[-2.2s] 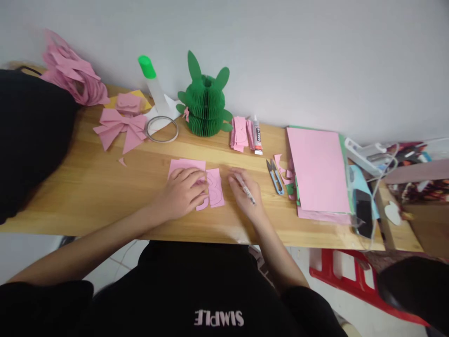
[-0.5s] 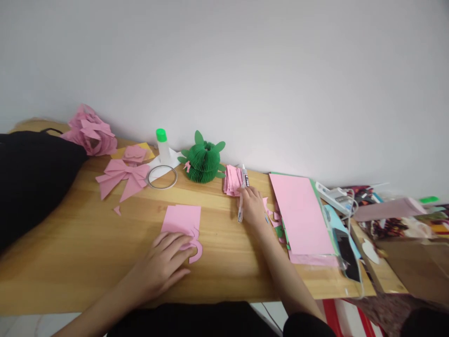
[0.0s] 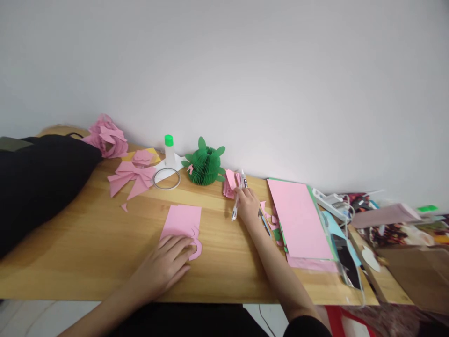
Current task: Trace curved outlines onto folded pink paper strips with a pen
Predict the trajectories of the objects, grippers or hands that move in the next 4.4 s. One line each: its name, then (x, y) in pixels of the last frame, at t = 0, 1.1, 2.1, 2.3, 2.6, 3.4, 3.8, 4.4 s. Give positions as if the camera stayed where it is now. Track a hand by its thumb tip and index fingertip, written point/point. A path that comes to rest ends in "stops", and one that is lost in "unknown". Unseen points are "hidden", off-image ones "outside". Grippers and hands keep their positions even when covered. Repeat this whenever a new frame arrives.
clear white pen: (236, 202) (220, 266) (245, 244) (249, 246) (241, 243) (268, 232) (300, 219) (304, 218)
curved pink paper template: (196, 243) (196, 243) (241, 217) (242, 218) (242, 218) (242, 218) (242, 218) hidden
small plain pink paper sheet: (182, 225) (182, 225) (182, 225) (188, 232) (188, 239) (222, 221) (228, 199) (233, 233)
left hand: (190, 258)/(195, 253) (166, 301)/(171, 277) (177, 260)/(179, 264) (181, 249)/(181, 257) (190, 226)/(195, 230) (233, 198)/(222, 200) (250, 182)/(250, 182) (247, 185)/(267, 193)
right hand: (237, 193)/(232, 191) (211, 260)/(205, 248) (250, 230)/(243, 226) (242, 233)/(243, 225) (228, 219)/(223, 220) (234, 206)/(248, 206) (269, 181)/(278, 180) (261, 178)/(260, 192)

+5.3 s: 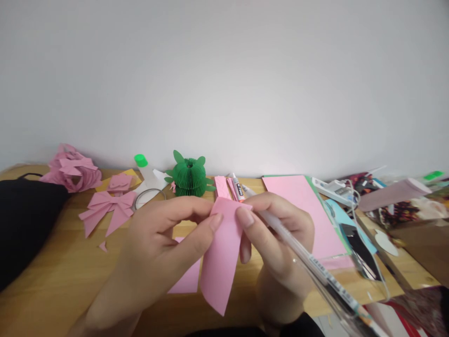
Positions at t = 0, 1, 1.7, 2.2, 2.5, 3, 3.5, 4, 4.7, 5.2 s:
clear white pen: (309, 260) (310, 256) (310, 255) (300, 256) (291, 252) (289, 256) (291, 257) (325, 249) (338, 240) (332, 244)
small plain pink paper sheet: (222, 255) (221, 251) (221, 251) (219, 258) (219, 261) (219, 262) (218, 230) (233, 214) (239, 207) (241, 200)
left hand: (217, 214)/(246, 219) (217, 211)/(241, 211) (217, 211)/(240, 211) (213, 204)/(218, 211) (212, 203)/(217, 213) (206, 195)/(211, 212) (232, 205)/(230, 220) (231, 202)/(233, 223) (229, 199)/(229, 216) (233, 197)/(234, 202)
right hand: (238, 207)/(236, 222) (235, 206)/(234, 219) (235, 208)/(234, 219) (232, 209)/(232, 221) (229, 210)/(231, 226) (227, 207)/(230, 224) (236, 196)/(234, 211) (258, 186)/(258, 204) (268, 180)/(266, 197) (268, 179)/(265, 194)

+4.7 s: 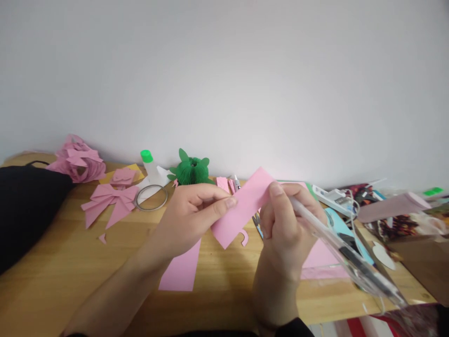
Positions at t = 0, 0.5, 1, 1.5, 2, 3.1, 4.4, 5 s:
clear white pen: (340, 245) (334, 248) (326, 264) (312, 255) (313, 230) (349, 228) (325, 288) outside
small plain pink paper sheet: (243, 208) (244, 201) (245, 203) (236, 206) (234, 219) (234, 220) (238, 251) outside
left hand: (233, 199)/(233, 216) (238, 197)/(239, 202) (240, 196)/(239, 200) (227, 195)/(225, 200) (225, 208)/(226, 216) (224, 210)/(226, 221) (233, 227)/(237, 238) (207, 288)/(208, 288)
right hand: (273, 183)/(270, 199) (274, 182)/(270, 196) (280, 187)/(274, 199) (276, 200)/(271, 213) (245, 207)/(251, 216) (296, 172)/(298, 187) (267, 223)/(282, 245) (326, 323)/outside

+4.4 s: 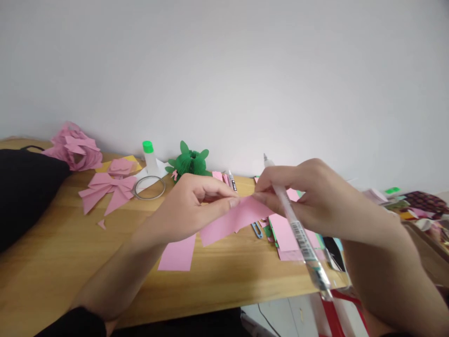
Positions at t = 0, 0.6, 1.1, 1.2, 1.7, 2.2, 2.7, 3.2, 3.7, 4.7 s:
clear white pen: (298, 232) (374, 282) (239, 228) (238, 222) (237, 219) (234, 248) (229, 248) (227, 248) (227, 249) (231, 268)
curved pink paper template: (233, 221) (233, 221) (233, 221) (232, 214) (231, 214) (222, 240) (219, 243) stops
small plain pink paper sheet: (237, 217) (290, 312) (221, 268) (220, 253) (217, 247) stops
left hand: (233, 200)/(236, 210) (211, 249)/(210, 253) (216, 263)/(215, 244) (213, 255)/(213, 231) (211, 254)/(212, 228) (209, 246)/(206, 247) (209, 247)/(211, 242) (208, 245)/(212, 242) (208, 243)/(211, 234) (211, 253)/(211, 235)
right hand: (260, 194)/(270, 209) (299, 261)/(313, 272) (237, 227)/(233, 222) (235, 228)/(233, 219) (229, 221)/(234, 215) (220, 246)/(233, 241) (220, 249)/(225, 242) (221, 251)/(223, 242) (220, 252)/(223, 244) (219, 262)/(223, 251)

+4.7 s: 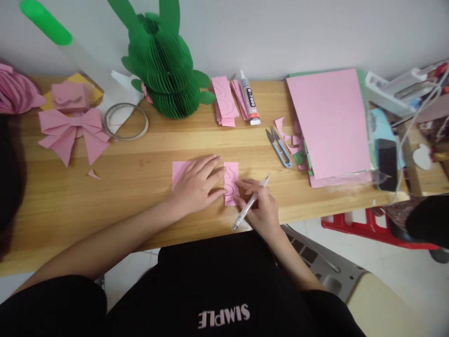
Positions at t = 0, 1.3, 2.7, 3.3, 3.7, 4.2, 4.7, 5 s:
clear white pen: (250, 203) (245, 205) (246, 200) (245, 200) (245, 200) (244, 200) (243, 214) (242, 213)
left hand: (226, 189)/(225, 171) (226, 189)/(225, 172) (228, 189)/(225, 172) (227, 188)/(225, 172) (227, 188)/(225, 172) (226, 178)/(222, 174) (225, 177)/(222, 176) (230, 176)/(228, 179)
right hand: (236, 197)/(240, 188) (231, 199)/(234, 182) (232, 196)/(234, 180) (232, 195)/(234, 181) (233, 194)/(235, 182) (233, 194)/(235, 179) (234, 206)/(231, 193) (234, 205)/(231, 190)

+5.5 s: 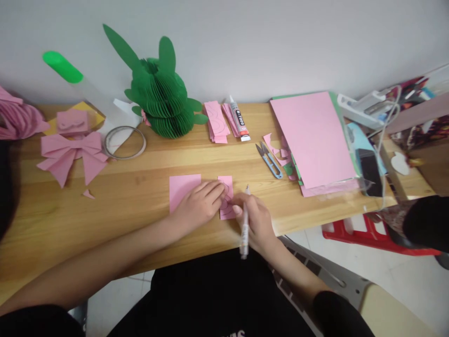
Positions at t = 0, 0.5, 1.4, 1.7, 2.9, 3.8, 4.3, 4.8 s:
clear white pen: (246, 225) (250, 187) (250, 184) (250, 187) (250, 183) (251, 188) (251, 197) (251, 199)
right hand: (235, 205)/(231, 201) (229, 183)/(228, 180) (227, 182)/(225, 179) (227, 182)/(226, 179) (228, 181)/(227, 178) (228, 182)/(228, 182) (231, 188)/(230, 187) (232, 188)/(231, 188)

